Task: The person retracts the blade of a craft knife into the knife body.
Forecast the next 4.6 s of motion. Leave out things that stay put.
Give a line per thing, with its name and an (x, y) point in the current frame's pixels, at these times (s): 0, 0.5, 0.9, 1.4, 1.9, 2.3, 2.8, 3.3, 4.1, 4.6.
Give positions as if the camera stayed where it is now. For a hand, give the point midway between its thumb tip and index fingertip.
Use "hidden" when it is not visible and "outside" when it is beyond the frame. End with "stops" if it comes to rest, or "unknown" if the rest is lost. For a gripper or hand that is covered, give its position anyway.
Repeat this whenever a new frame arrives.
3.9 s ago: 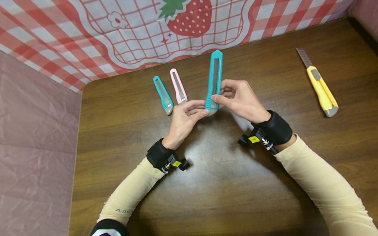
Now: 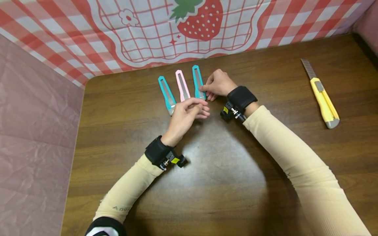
yellow craft knife: (324, 102) (324, 102) (324, 102) (324, 102) (324, 102) (326, 102) (323, 104) (285, 83) (222, 92) (219, 92)
left hand: (208, 104) (209, 105) (211, 107) (213, 109) (216, 111) stops
right hand: (206, 91) (209, 89) (225, 87) (290, 75) (330, 90) (328, 96) (323, 100) (287, 85) (224, 94) (223, 89)

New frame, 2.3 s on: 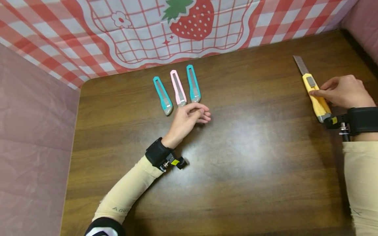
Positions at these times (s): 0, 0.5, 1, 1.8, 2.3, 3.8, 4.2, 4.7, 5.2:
yellow craft knife: (316, 98) (313, 99) (273, 79) (213, 90) (210, 90) stops
right hand: (319, 91) (315, 95) (277, 82) (217, 92) (216, 87) (214, 76) stops

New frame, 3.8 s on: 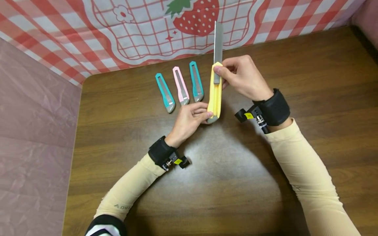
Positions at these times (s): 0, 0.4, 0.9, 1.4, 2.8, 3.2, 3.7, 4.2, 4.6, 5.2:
right hand: (218, 73) (218, 75) (218, 73) (218, 76) (214, 76) (214, 78) (213, 78) (212, 80) (213, 79) (212, 82)

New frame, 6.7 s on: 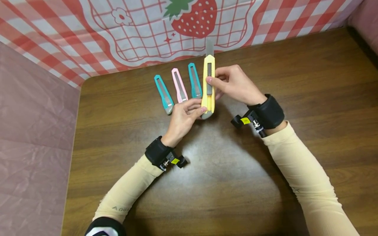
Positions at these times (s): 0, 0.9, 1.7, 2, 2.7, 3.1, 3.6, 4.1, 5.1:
yellow craft knife: (209, 87) (209, 86) (209, 88) (208, 86) (207, 85) (206, 83) (205, 83) (206, 83) (205, 78)

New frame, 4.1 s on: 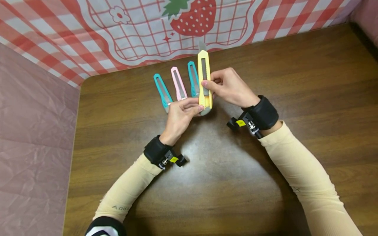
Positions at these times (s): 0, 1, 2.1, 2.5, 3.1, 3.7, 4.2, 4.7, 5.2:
yellow craft knife: (205, 82) (204, 77) (202, 78) (201, 75) stops
left hand: (206, 104) (205, 101) (204, 101) (202, 99) stops

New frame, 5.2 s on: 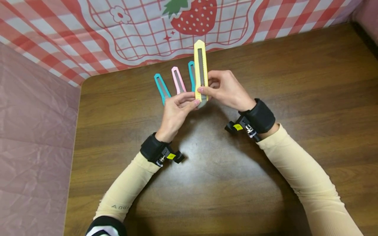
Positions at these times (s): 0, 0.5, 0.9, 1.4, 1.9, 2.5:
yellow craft knife: (201, 74) (204, 74) (215, 74) (211, 76) (208, 77) (208, 78)
right hand: (202, 88) (207, 82) (216, 80) stops

